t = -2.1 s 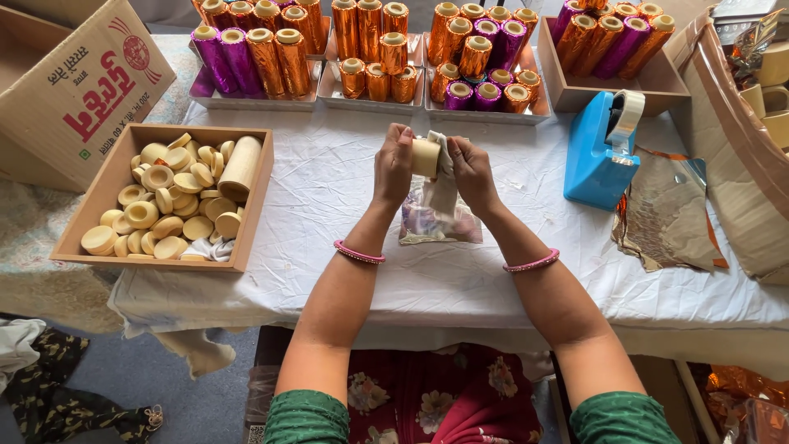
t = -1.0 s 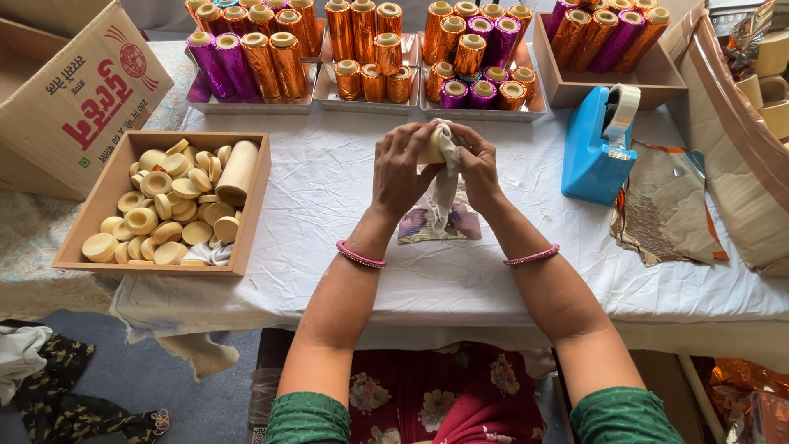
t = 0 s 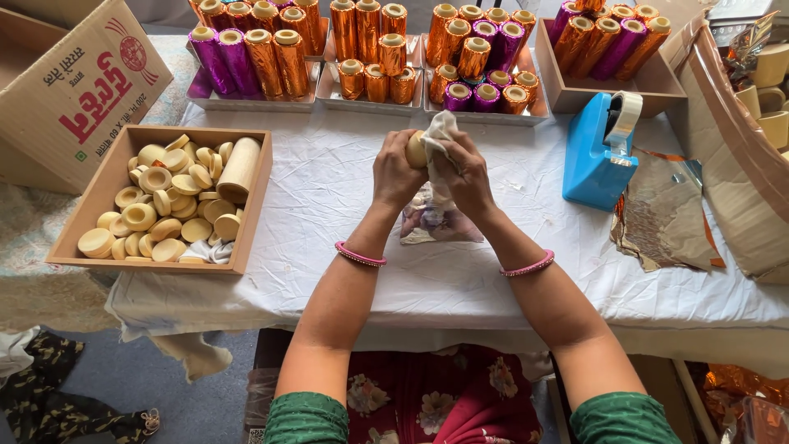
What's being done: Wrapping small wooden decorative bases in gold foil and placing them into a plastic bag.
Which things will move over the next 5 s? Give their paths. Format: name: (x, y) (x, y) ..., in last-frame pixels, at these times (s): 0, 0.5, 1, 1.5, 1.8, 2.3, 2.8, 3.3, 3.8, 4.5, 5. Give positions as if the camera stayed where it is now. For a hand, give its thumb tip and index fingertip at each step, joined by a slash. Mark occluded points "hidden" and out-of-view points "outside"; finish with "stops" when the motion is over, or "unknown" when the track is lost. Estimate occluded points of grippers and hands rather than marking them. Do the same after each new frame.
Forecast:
small wooden cylinder: (418, 150) (423, 157) (427, 164) (431, 162) (433, 160) (437, 158) (441, 184) (441, 180) (440, 184) hidden hidden
off-white wiping cloth: (441, 148) (422, 143) (441, 139) (427, 141) (440, 139) (509, 108) (533, 148) stops
orange-gold foil sheet: (438, 216) (438, 216) (438, 216) (438, 216) (438, 216) (438, 216) (438, 216) (417, 214) (428, 183) (439, 181) (441, 189)
left hand: (431, 158)/(415, 132) (430, 161)/(413, 132) (442, 166)/(429, 139) (408, 140)/(416, 140) (413, 134)/(433, 141) (426, 143)/(422, 140) (446, 193)/(435, 167) (447, 195)/(435, 167) (450, 212)/(446, 173) (439, 179)/(450, 163) (441, 173)/(439, 168)
right hand: (436, 155)/(431, 140) (426, 170)/(420, 147) (443, 149)/(439, 127) (426, 162)/(426, 131) (429, 162)/(434, 146) (493, 120)/(502, 103) (448, 167)/(457, 165) (448, 233)/(443, 138) (450, 198)/(445, 154) (462, 175)/(453, 157) (448, 176)/(453, 170)

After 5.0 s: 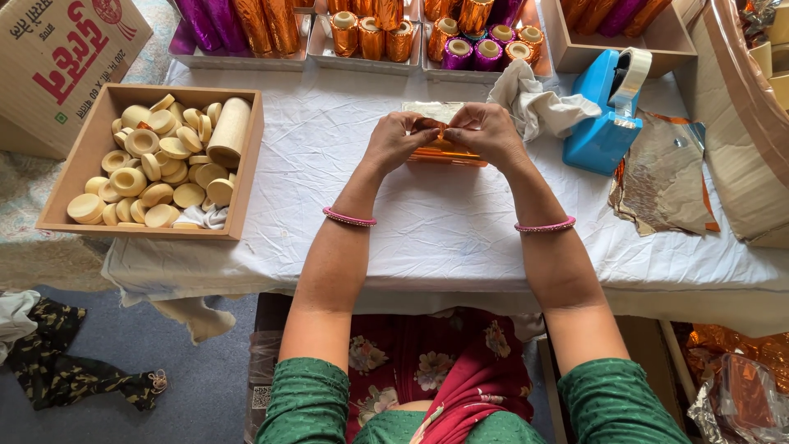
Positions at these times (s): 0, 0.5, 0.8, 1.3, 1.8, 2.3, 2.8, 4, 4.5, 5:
left hand: (438, 132)/(435, 127) (439, 133)/(427, 108) (440, 132)/(424, 103) (440, 129)/(425, 101) (442, 127)/(424, 98) (438, 120)/(428, 98) (432, 118)/(425, 96) (432, 122)/(425, 97) (433, 119)/(428, 115) (447, 162)/(436, 134)
right hand: (445, 135)/(451, 129) (443, 142)/(446, 120) (440, 140)/(458, 97) (441, 136)/(456, 112) (449, 128)/(451, 123) (448, 125)/(452, 122) (448, 131)/(451, 123) (449, 129)/(454, 129) (448, 129)/(455, 128) (476, 111)/(484, 98)

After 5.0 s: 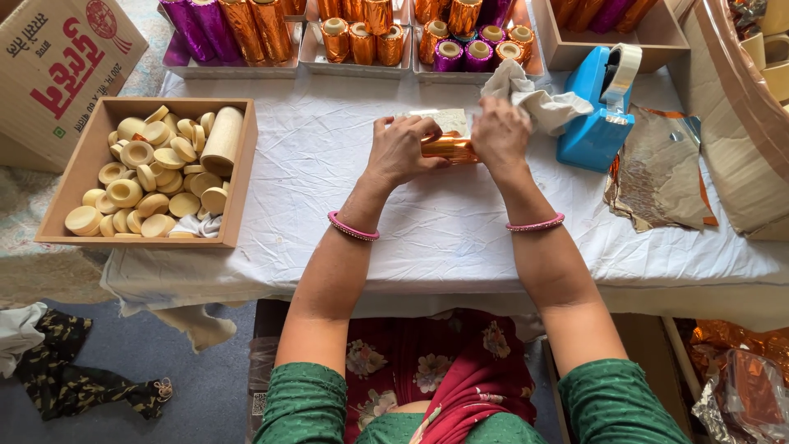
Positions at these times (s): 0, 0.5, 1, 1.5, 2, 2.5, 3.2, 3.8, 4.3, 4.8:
orange-gold foil sheet: (449, 143) (443, 156) (442, 160) (443, 162) (446, 154) (441, 149) (442, 159) (433, 140) stops
left hand: (446, 165)/(435, 138) (440, 166)/(429, 140) (435, 166)/(434, 146) (436, 153)/(434, 142) (439, 145)/(429, 136) (445, 145)/(431, 139) (432, 165)/(429, 125) (432, 133)/(423, 124) (434, 147)/(426, 128) (433, 141)/(425, 124)
right hand: (474, 115)/(481, 102) (443, 152)/(443, 142) (446, 172)/(445, 147) (443, 168)/(444, 149) (444, 144)/(445, 145) (439, 150)/(451, 140) (438, 160)/(443, 146) (437, 166)/(441, 127) (438, 148)/(434, 126) (440, 144)/(441, 135)

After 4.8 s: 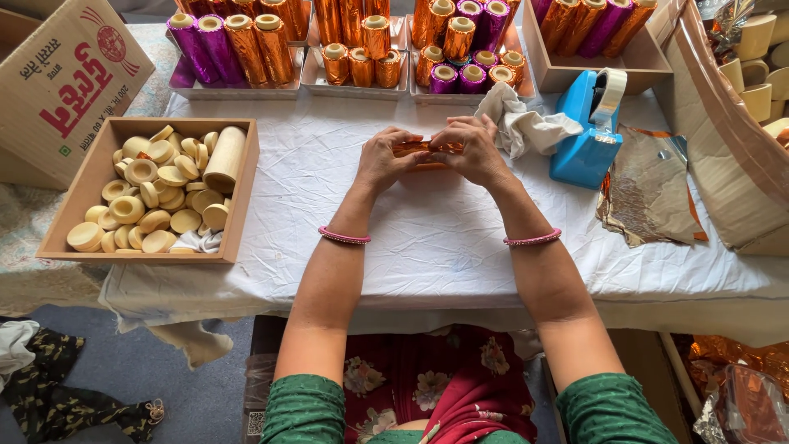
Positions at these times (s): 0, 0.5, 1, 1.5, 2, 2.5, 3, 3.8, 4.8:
orange-gold foil sheet: (428, 154) (429, 152) (457, 143) (475, 149) (479, 149) (478, 145) (477, 147) (456, 149) (447, 148)
piece of clear tape: hidden hidden hidden hidden hidden (653, 117) (647, 133) hidden hidden
left hand: (426, 155)/(418, 139) (427, 154)/(424, 138) (445, 146)/(442, 134) (463, 150)/(460, 138) (466, 149)/(464, 135) (465, 147)/(461, 134) (463, 149)/(461, 136) (449, 151)/(447, 139) (437, 143)/(435, 135)
right hand: (432, 158)/(434, 149) (432, 153)/(434, 134) (546, 143)/(529, 126) (650, 122)/(660, 138) (658, 113)/(651, 117) (660, 121)/(656, 125) (643, 137)/(643, 142) (454, 162)/(452, 91) (442, 164)/(455, 98)

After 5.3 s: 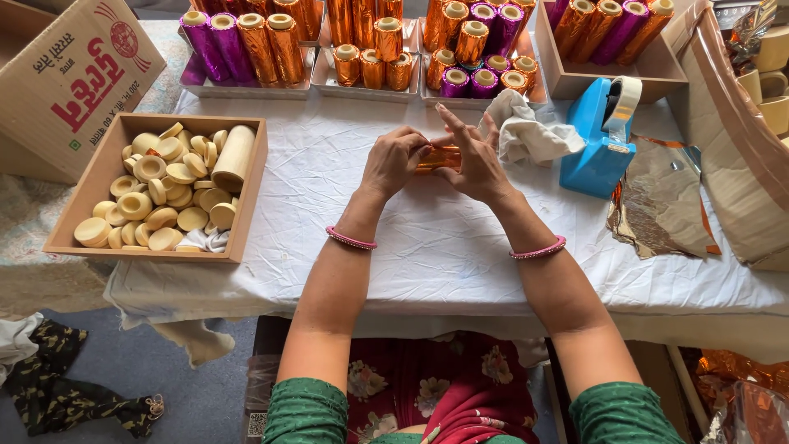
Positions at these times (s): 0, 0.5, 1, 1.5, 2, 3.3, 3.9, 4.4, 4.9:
left hand: (428, 146)/(427, 143) (428, 144)/(427, 116) (429, 138)/(424, 133) (429, 139)/(426, 132) (432, 140)/(428, 132) (431, 140)/(430, 137) (437, 144)/(446, 119) (434, 141)/(432, 140) (433, 134)/(431, 138)
right hand: (433, 175)/(441, 106) (435, 155)/(448, 107) (439, 152)/(432, 139) (434, 152)/(444, 123) (435, 146)/(441, 138) (439, 146)/(441, 149) stops

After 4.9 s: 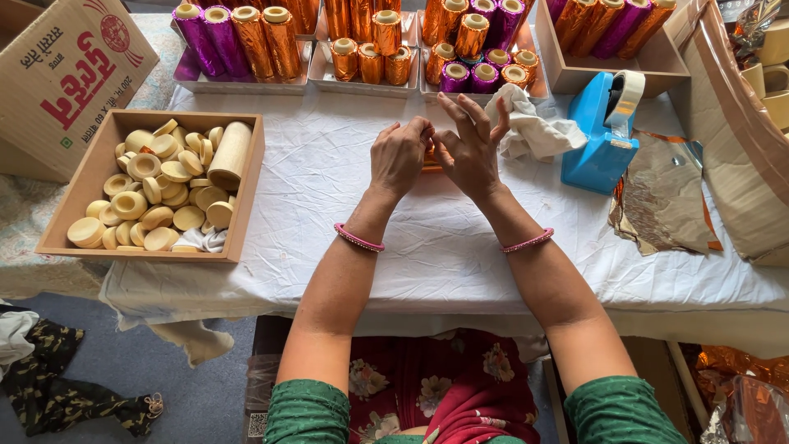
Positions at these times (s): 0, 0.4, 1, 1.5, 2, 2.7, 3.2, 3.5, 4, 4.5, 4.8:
orange-gold foil sheet: (433, 158) (435, 159) (437, 153) (436, 149) (438, 152) (440, 148) (439, 149) (440, 148) (434, 148) (433, 143) (431, 130)
left hand: (430, 128)/(429, 131) (430, 126)/(427, 128) (439, 146)/(424, 100) (423, 160)/(425, 97) (433, 171)/(431, 96) (434, 161)/(432, 96) (429, 161)/(434, 97) (426, 160)/(434, 96) (428, 162)/(433, 93) (439, 146)/(412, 84) (439, 137)/(380, 87)
right hand: (436, 139)/(439, 141) (434, 154)/(440, 159) (433, 155)/(452, 98) (457, 133)/(451, 136) (456, 128)/(441, 147) (433, 161)/(446, 106) (439, 144)/(453, 102) (456, 145)/(445, 136) (442, 153)/(437, 139) (438, 167)/(443, 109) (427, 159)/(458, 105)

